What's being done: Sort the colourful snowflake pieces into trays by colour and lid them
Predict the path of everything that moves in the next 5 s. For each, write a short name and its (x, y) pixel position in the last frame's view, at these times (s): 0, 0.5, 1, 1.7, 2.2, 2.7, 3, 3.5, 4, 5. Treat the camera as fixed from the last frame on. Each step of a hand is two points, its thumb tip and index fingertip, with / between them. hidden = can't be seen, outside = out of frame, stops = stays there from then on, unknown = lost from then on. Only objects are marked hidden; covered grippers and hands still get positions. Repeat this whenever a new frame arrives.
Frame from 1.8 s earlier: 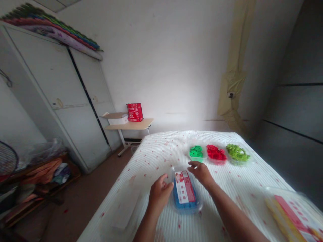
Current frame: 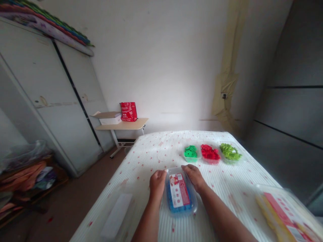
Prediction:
lidded tray of blue snowflake pieces: (180, 192) (189, 199) (231, 209) (240, 209) stops
tray of green snowflake pieces: (190, 153) (190, 153) (190, 153) (191, 151) (176, 155) (148, 157) (143, 158) (142, 159) (142, 175) (169, 212)
tray of red snowflake pieces: (210, 154) (210, 154) (210, 154) (210, 154) (192, 156) (163, 156) (159, 157) stops
tray of lime snowflake pieces: (231, 153) (231, 153) (231, 153) (229, 153) (210, 154) (180, 153) (175, 153) stops
left hand: (165, 170)/(165, 175) (181, 199)/(177, 185) (222, 209)/(212, 186) (201, 160)/(205, 156) (186, 163)/(188, 162) (153, 166)/(158, 163) (146, 167)/(151, 158) (140, 166)/(142, 168) (139, 193)/(143, 196) (124, 232)/(121, 208)
right hand: (182, 166)/(184, 171) (196, 189)/(195, 178) (256, 179)/(252, 173) (237, 157)/(238, 151) (220, 163)/(218, 152) (186, 159)/(186, 153) (181, 153)/(183, 147) (163, 166)/(161, 162) (181, 204)/(172, 199) (192, 212)/(183, 207)

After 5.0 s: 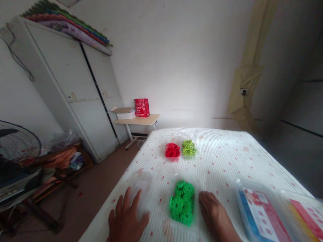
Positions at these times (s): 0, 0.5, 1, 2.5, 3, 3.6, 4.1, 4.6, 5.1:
plain clear plastic lid: (136, 194) (137, 193) (137, 194) (183, 199) (182, 204) stops
left hand: (142, 212)/(139, 192) (135, 208)/(135, 193) (124, 202)/(131, 188) (165, 196)/(168, 185) (177, 170)/(173, 176) stops
right hand: (206, 206)/(196, 200) (204, 204)/(195, 203) (205, 205)/(196, 201) (194, 174)/(191, 170) (196, 171)/(198, 181) (195, 173)/(197, 181) (194, 172)/(196, 179) (197, 172)/(198, 183) (195, 175)/(196, 182)

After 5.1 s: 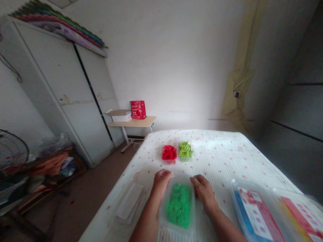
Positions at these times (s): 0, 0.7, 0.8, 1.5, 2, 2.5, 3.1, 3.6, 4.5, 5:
tray of green snowflake pieces: (179, 206) (179, 203) (179, 203) (179, 203) (179, 203) (181, 203) (181, 203) (180, 194) (261, 167) (270, 176)
plain clear plastic lid: (178, 208) (178, 205) (178, 205) (179, 198) (179, 200) (180, 200) (180, 199) (179, 192) (260, 163) (272, 173)
left hand: (172, 173)/(171, 177) (170, 170)/(170, 177) (170, 169)/(169, 176) (169, 168)/(169, 175) (171, 170)/(171, 177) (171, 170)/(172, 177) (172, 201)/(172, 193) (174, 207)/(167, 191) (174, 201)/(176, 197) (176, 202)/(177, 198)
right hand: (191, 178)/(192, 184) (192, 175)/(191, 181) (193, 175)/(191, 180) (192, 172)/(189, 174) (193, 174)/(191, 180) (192, 174)/(189, 180) (188, 184)/(189, 186) (189, 195)/(190, 176) (267, 159)/(265, 160) (280, 167)/(281, 171)

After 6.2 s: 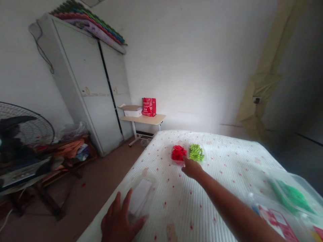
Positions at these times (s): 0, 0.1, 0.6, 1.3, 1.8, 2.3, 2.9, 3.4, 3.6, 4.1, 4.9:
tray of red snowflake pieces: (179, 154) (179, 154) (177, 165) (182, 191) (183, 193) (183, 193) (182, 192) (182, 193) (183, 194) hidden hidden
clear lid with white and red label: (140, 196) (141, 196) (141, 195) (153, 187) (177, 185) (181, 185) (181, 186) (180, 187) (181, 189) hidden hidden
left hand: (139, 213)/(128, 193) (139, 215)/(128, 193) (135, 212)/(125, 192) (126, 208)/(159, 199) (163, 193)/(165, 198) (168, 191)/(167, 193) (172, 188)/(172, 192) (172, 189)/(173, 193) (171, 189)/(174, 188) (166, 185)/(173, 186) (173, 189)/(176, 190)
right hand: (182, 164)/(184, 159) (181, 166)/(183, 162) (185, 179)/(184, 177) (191, 187)/(187, 175) (192, 178)/(192, 169) (193, 177)/(195, 173) (192, 179)/(193, 184) (191, 180)/(194, 185) (193, 182)/(195, 186) unknown

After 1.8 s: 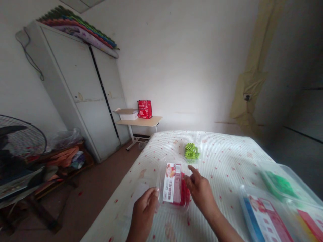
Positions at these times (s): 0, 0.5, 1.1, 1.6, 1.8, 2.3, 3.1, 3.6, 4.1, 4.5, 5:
tray of red snowflake pieces: (179, 192) (179, 192) (178, 190) (178, 191) (179, 192) hidden hidden hidden (239, 173) stops
tray of lime snowflake pieces: (191, 152) (191, 152) (191, 152) (191, 152) (191, 152) (191, 152) (191, 152) (191, 152) (192, 152) (191, 156) (181, 184)
clear lid with white and red label: (173, 183) (177, 184) (177, 185) (177, 185) (178, 187) hidden hidden hidden (239, 169) stops
clear lid with pink and white label: (138, 197) (138, 197) (138, 197) (138, 197) (138, 197) (138, 197) (138, 197) (138, 197) (141, 194) (140, 197) (146, 185)
left hand: (159, 192)/(162, 197) (165, 190)/(164, 193) (169, 186)/(169, 191) (169, 188)/(170, 192) (167, 187)/(170, 187) (162, 185)/(170, 185) (170, 188)/(173, 188) (171, 189)/(173, 189) (145, 204)/(137, 190) (142, 213)/(135, 196) (133, 193)/(145, 186)
right hand: (187, 175)/(187, 166) (189, 175)/(191, 171) (188, 177)/(189, 182) stops

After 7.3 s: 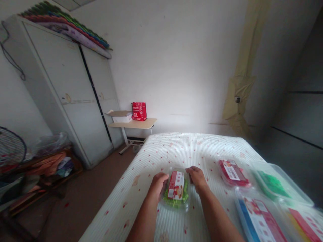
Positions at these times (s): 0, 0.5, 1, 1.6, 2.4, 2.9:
left hand: (170, 175)/(165, 180) (168, 176)/(165, 181) (170, 176)/(166, 181) (171, 177)/(166, 182) (168, 186)/(166, 192) (162, 185)/(165, 193)
right hand: (187, 169)/(189, 173) (187, 169)/(187, 174) (188, 199)/(190, 205) (189, 203)/(192, 208) (189, 199)/(190, 204) (194, 200)/(196, 204)

